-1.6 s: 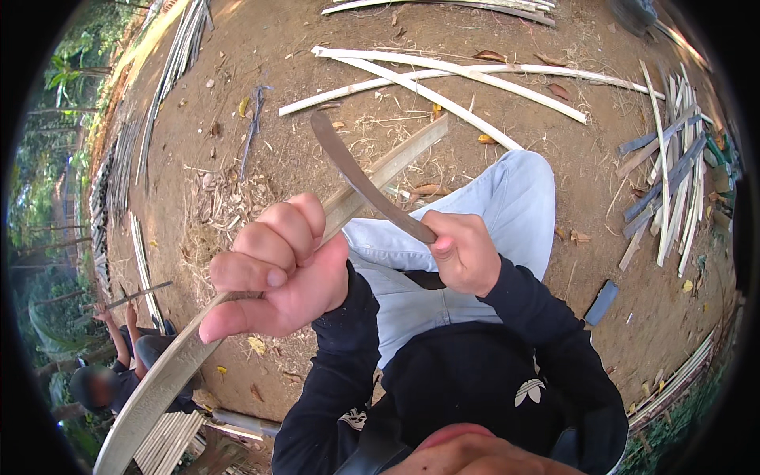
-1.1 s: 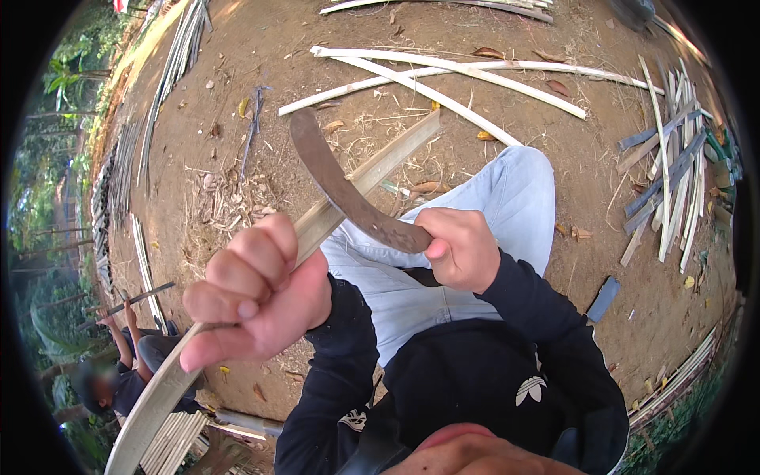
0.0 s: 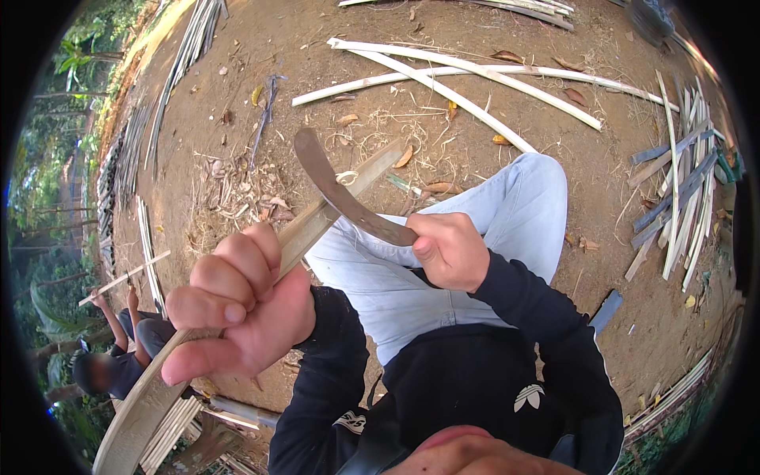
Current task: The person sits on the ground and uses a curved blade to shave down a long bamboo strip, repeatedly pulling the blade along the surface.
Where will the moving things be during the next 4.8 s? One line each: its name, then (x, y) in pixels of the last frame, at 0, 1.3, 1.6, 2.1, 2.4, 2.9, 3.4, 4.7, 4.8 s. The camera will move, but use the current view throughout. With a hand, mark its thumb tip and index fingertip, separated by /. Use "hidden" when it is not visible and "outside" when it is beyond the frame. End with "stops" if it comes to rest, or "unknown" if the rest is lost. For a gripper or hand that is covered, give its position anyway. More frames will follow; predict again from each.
long flat bamboo strip: (285, 249) (266, 220) (252, 247) (221, 283) (219, 292) (222, 277) (219, 216) (358, 278) (353, 287)
rusty curved blade: (348, 207) (323, 233) (344, 213) (319, 236) (306, 253) (391, 160) (522, 103) (390, 203) (359, 251)
left hand: (173, 404)/(232, 347) (129, 344)/(188, 298) (127, 351)/(180, 316) (123, 396)/(156, 370) (125, 386)/(155, 368) (122, 369)/(152, 356) (139, 254)/(167, 233) (309, 435)/(331, 380) (337, 446)/(346, 386)
right hand: (417, 255)/(422, 245) (415, 254)/(421, 247) (413, 252)/(427, 241) (394, 258)/(418, 248) (389, 264)/(418, 244) (421, 208)/(450, 206) (534, 141)/(520, 167) (456, 239)/(457, 226) (460, 249)/(458, 239)

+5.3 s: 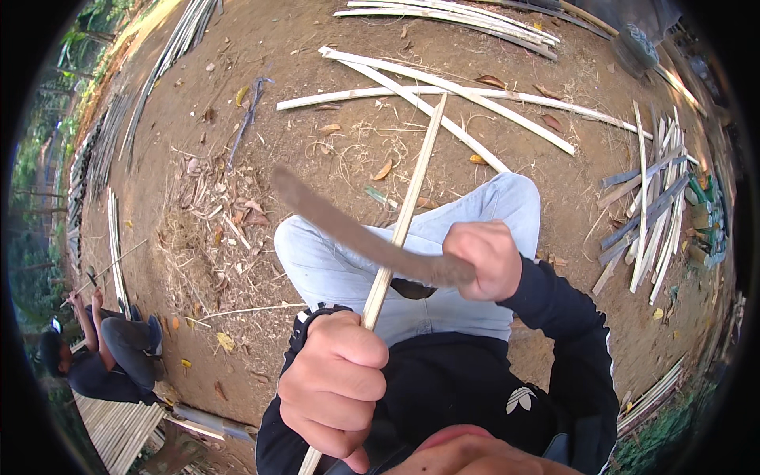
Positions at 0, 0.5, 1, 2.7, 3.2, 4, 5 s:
long flat bamboo strip: (373, 306) (316, 186) (265, 81) (319, 183) (333, 176) (247, 174) (286, 134)
rusty curved blade: (374, 247) (433, 136) (540, 116) (338, 199) (338, 195) (361, 163) (348, 161)
left hand: (380, 431)/(355, 408) (206, 312)/(283, 254) (282, 100)/(311, 97) (238, 213)/(286, 183) (247, 204)/(284, 181) (252, 158)/(292, 142) (188, 138)/(235, 138)
right hand: (457, 252)/(448, 241) (463, 181)/(467, 177) (542, 173)/(539, 177) (376, 223)/(376, 240) (369, 223)/(371, 237) (383, 194)/(384, 215) (370, 184)/(374, 203)

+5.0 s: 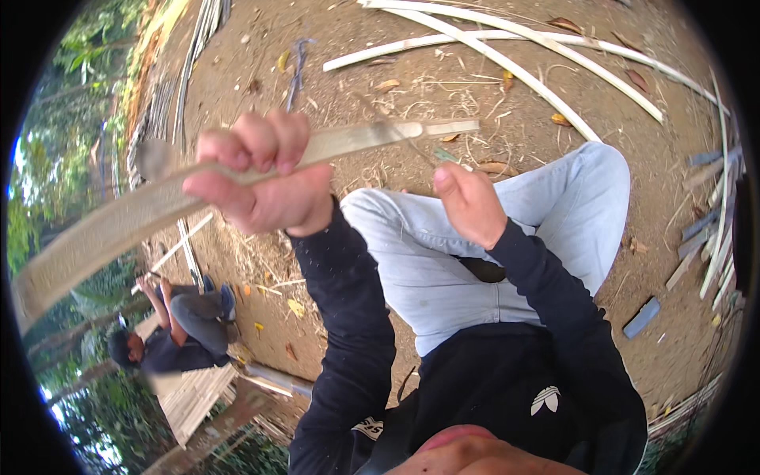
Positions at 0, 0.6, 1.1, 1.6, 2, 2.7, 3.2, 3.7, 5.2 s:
long flat bamboo strip: (311, 148) (348, 126) (340, 130) (330, 144) (324, 146) (332, 153) (326, 181) (253, 232) (319, 177)
rusty curved blade: (410, 142) (382, 146) (391, 145) (413, 140) (392, 148) (427, 136) (423, 143) (404, 163) (417, 145)
left hand: (182, 196)/(245, 167) (170, 181)/(250, 145) (162, 175)/(240, 150) (166, 170)/(238, 155) (171, 175)/(239, 159) (179, 187)/(245, 174) (190, 221)/(249, 209) (229, 278)/(284, 225) (189, 220)/(245, 206)
right hand: (438, 174)/(444, 190) (440, 180)/(443, 194) (449, 180)/(452, 194) (446, 172)/(451, 187) (441, 178)/(447, 192) (446, 175)/(447, 190) (445, 173)/(447, 191) (451, 203)/(454, 217) (444, 180)/(450, 195)

